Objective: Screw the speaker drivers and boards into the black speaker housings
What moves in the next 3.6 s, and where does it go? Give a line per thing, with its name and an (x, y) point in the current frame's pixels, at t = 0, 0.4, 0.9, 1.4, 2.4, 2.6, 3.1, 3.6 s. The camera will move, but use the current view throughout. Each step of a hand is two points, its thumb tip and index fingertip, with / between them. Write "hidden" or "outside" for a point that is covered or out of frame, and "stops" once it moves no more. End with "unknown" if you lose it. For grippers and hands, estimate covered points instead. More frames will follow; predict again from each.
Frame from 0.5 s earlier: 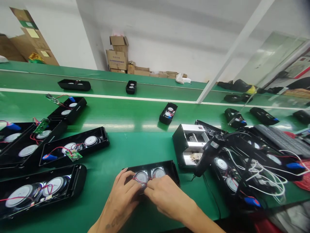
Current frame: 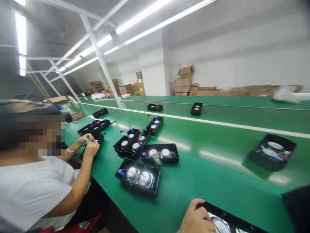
black speaker housing with two drivers: (228, 223) (236, 221) (238, 231) (236, 231) (240, 232) (238, 232) outside outside
left hand: outside outside outside/(218, 213) outside/(220, 218) outside/(220, 217) outside/(219, 219) outside outside

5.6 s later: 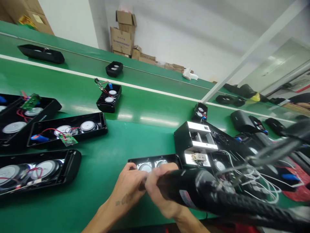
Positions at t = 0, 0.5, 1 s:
black speaker housing with two drivers: (154, 168) (158, 167) (145, 175)
left hand: (145, 185)/(147, 188) (148, 180)/(149, 178) (153, 189)/(153, 179)

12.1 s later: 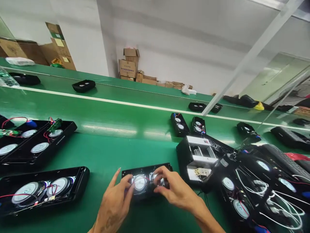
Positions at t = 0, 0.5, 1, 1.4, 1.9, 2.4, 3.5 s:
black speaker housing with two drivers: (147, 181) (149, 181) (149, 180) (150, 179) (149, 173) (149, 173) (148, 184)
black electric screwdriver: (220, 172) (220, 172) (220, 172) (220, 172) (220, 172) (220, 172) (219, 165)
left hand: (132, 188)/(135, 182) (134, 196)/(144, 184) (138, 191)/(145, 185) (138, 195)/(143, 184) (141, 185)/(139, 172) (142, 183)/(139, 170) (136, 194)/(140, 198)
right hand: (156, 189)/(154, 182) (153, 196)/(145, 199) (154, 200)/(147, 204) (150, 197)/(144, 192) (146, 187)/(145, 180) (145, 184)/(147, 180) (209, 172)/(218, 168)

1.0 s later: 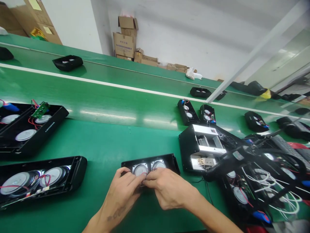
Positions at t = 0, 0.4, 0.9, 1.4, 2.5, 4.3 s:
black speaker housing with two drivers: (150, 170) (151, 168) (150, 163) (151, 163) (149, 174) (153, 169)
left hand: (139, 181)/(146, 175) (139, 184)/(144, 174) (142, 176)/(140, 162) (143, 174)/(140, 159) (137, 183)/(141, 187) (143, 181)/(145, 187)
right hand: (156, 190)/(149, 193) (151, 186)/(145, 181) (147, 177)/(146, 171) (147, 175)/(148, 170) (216, 163)/(224, 159) unknown

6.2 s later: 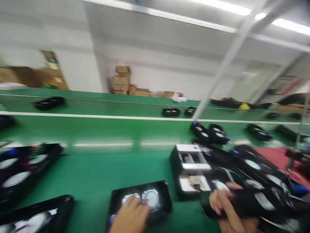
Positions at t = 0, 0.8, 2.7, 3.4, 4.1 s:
black speaker housing with two drivers: (139, 204) (145, 200) (138, 202) (145, 132) (150, 133)
black electric screwdriver: (247, 203) (235, 190) (168, 201) (276, 201) (290, 206)
left hand: (147, 212)/(152, 207) (154, 216)/(152, 206) (146, 218)/(155, 216) (148, 142)/(148, 139) (184, 194)/(186, 194)
right hand: (221, 187)/(225, 180) (208, 181)/(213, 174) (147, 200)/(156, 190) (237, 181)/(245, 179) (251, 186)/(259, 181)

